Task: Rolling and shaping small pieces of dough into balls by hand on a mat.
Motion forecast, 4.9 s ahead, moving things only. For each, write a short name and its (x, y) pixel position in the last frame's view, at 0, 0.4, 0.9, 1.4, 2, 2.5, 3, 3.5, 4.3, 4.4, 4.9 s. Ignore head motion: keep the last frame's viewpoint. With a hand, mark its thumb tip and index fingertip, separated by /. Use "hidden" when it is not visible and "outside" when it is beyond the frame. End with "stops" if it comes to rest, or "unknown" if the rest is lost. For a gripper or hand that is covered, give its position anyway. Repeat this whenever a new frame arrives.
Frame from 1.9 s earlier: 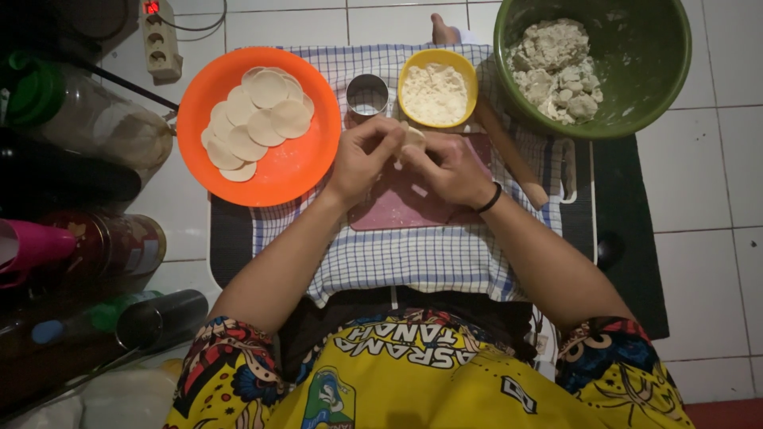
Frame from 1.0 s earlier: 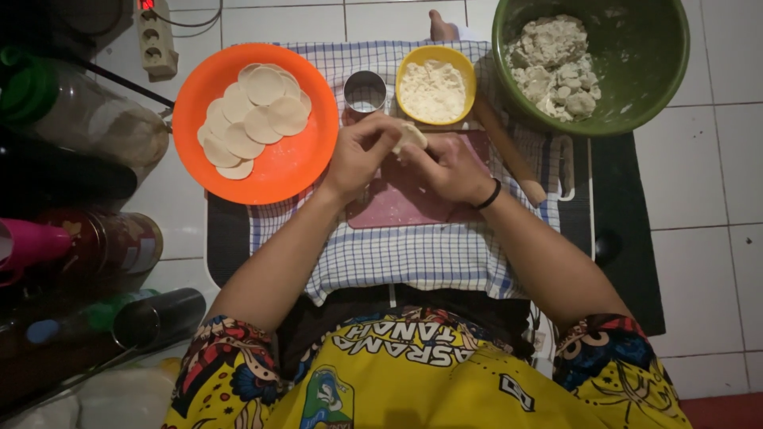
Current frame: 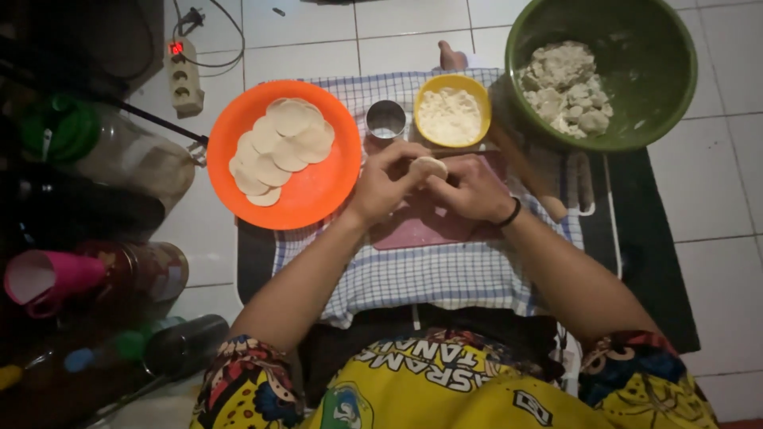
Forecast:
left hand: (433, 168)/(432, 158) (436, 160)/(435, 157) (432, 158)/(428, 162) (432, 160)/(434, 165) (435, 160)/(437, 149) (428, 154)/(433, 152) (434, 161)/(434, 162) (435, 165)/(433, 164) (429, 159)/(438, 166) stops
right hand: (425, 181)/(443, 196) (430, 180)/(443, 190) (432, 173)/(441, 193) (421, 190)/(446, 200) (428, 180)/(444, 199) (425, 180)/(435, 192) (427, 183)/(441, 192) (431, 181)/(447, 196) (438, 165)/(445, 186) (439, 165)/(445, 185) (430, 176)/(440, 196)

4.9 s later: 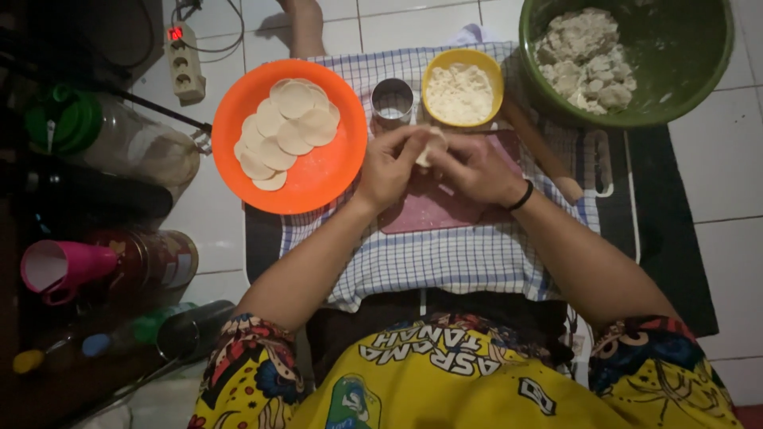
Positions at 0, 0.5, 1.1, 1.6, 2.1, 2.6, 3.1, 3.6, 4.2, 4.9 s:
left hand: (427, 132)/(436, 134) (420, 131)/(433, 140) (427, 130)/(430, 161) (417, 123)/(432, 154) (424, 134)/(436, 140) (432, 138)/(437, 143) (427, 138)/(434, 138) (424, 133)/(434, 130) (427, 132)/(435, 136) (426, 134)/(435, 139)
right hand: (426, 155)/(438, 175) (430, 157)/(444, 174) (440, 142)/(446, 167) (442, 140)/(457, 166) (422, 165)/(440, 177) (432, 149)/(442, 168) (435, 151)/(445, 173) (428, 152)/(444, 165) (435, 147)/(446, 166) (433, 155)/(442, 173)

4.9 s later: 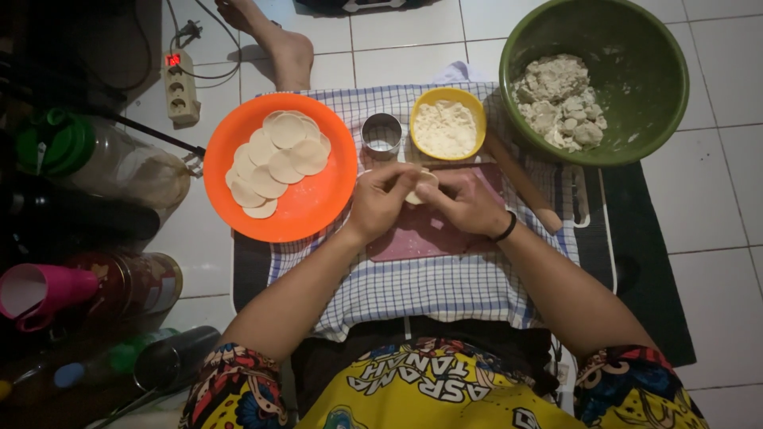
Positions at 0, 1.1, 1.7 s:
right hand: (420, 190)/(429, 207) (421, 191)/(430, 206) (426, 194)/(421, 194)

